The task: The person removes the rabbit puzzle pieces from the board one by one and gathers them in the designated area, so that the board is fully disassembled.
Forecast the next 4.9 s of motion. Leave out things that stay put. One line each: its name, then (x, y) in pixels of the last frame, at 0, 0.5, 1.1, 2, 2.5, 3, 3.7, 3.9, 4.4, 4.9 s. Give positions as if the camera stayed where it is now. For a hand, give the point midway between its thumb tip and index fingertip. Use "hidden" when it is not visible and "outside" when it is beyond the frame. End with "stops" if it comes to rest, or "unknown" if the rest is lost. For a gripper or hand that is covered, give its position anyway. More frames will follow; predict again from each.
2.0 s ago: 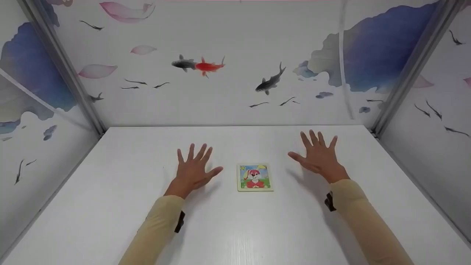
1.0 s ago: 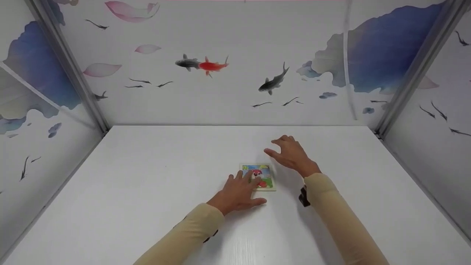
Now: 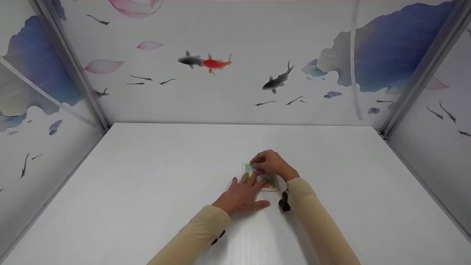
green and blue corner puzzle piece: (249, 168) (250, 169) (250, 168) (254, 161) (283, 159) (288, 169) stops
right hand: (256, 165) (256, 166) (256, 163) (261, 155) (289, 155) (293, 165) (287, 157) (279, 157) (264, 163) (261, 167)

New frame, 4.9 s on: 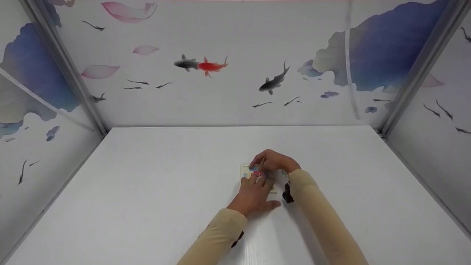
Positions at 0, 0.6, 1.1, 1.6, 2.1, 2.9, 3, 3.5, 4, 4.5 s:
blue and red edge puzzle piece: (256, 169) (255, 169) (256, 168) (276, 158) (299, 169) stops
right hand: (259, 168) (260, 168) (259, 165) (279, 156) (303, 165) (299, 169) (299, 169) (294, 166) (275, 168) (268, 174)

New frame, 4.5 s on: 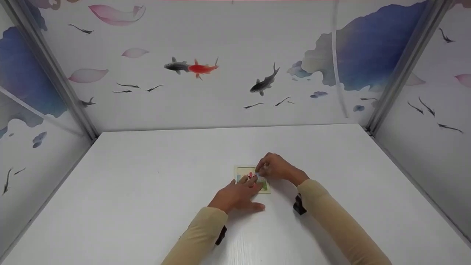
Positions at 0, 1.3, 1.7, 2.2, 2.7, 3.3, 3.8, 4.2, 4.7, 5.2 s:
yellow and blue corner puzzle piece: (261, 171) (275, 162) (303, 160) (308, 169) (306, 170) stops
right hand: (262, 174) (277, 159) (304, 156) (309, 165) (306, 167) (305, 167) (297, 162) (270, 162) (251, 171) (248, 175)

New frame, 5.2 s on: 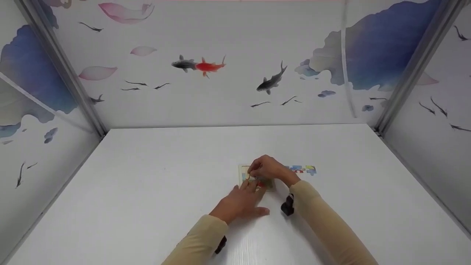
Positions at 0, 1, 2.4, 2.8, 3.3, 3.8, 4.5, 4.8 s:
light blue and yellow edge puzzle piece: (246, 177) (248, 172) (286, 179) stops
right hand: (254, 173) (257, 168) (291, 179) (292, 179) (279, 170) (264, 170) (260, 171) (259, 171)

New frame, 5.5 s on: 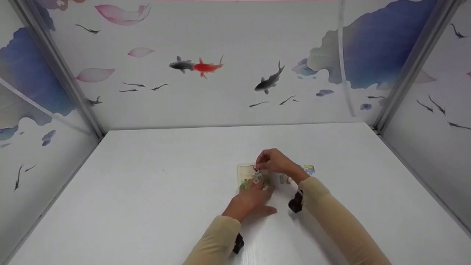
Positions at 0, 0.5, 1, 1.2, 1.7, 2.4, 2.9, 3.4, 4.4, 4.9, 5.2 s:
rabbit face puzzle piece: (258, 172) (284, 170) (298, 177) (298, 177) (299, 178) hidden hidden hidden (298, 177) stops
pale blue and green edge puzzle piece: (265, 176) (265, 176) (265, 176) (265, 176) (265, 176) (265, 176) (265, 176) (263, 175) (314, 177) stops
right hand: (260, 166) (286, 164) (301, 172) (302, 172) (299, 174) (290, 170) (270, 175) (269, 171) (313, 174) (316, 180) (317, 180)

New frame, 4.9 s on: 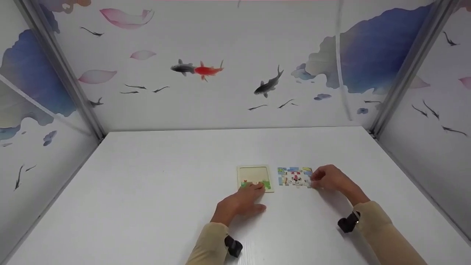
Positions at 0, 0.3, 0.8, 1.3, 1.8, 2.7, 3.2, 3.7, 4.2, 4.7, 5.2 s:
green and red corner puzzle piece: (246, 184) (246, 184) (246, 184) (246, 184) (246, 184) (246, 184) (248, 183) (265, 175) (287, 191) stops
right hand: (314, 182) (315, 182) (290, 169) (261, 170) (253, 174) (251, 180) (252, 177) (271, 170) (290, 184) (290, 184) (282, 177)

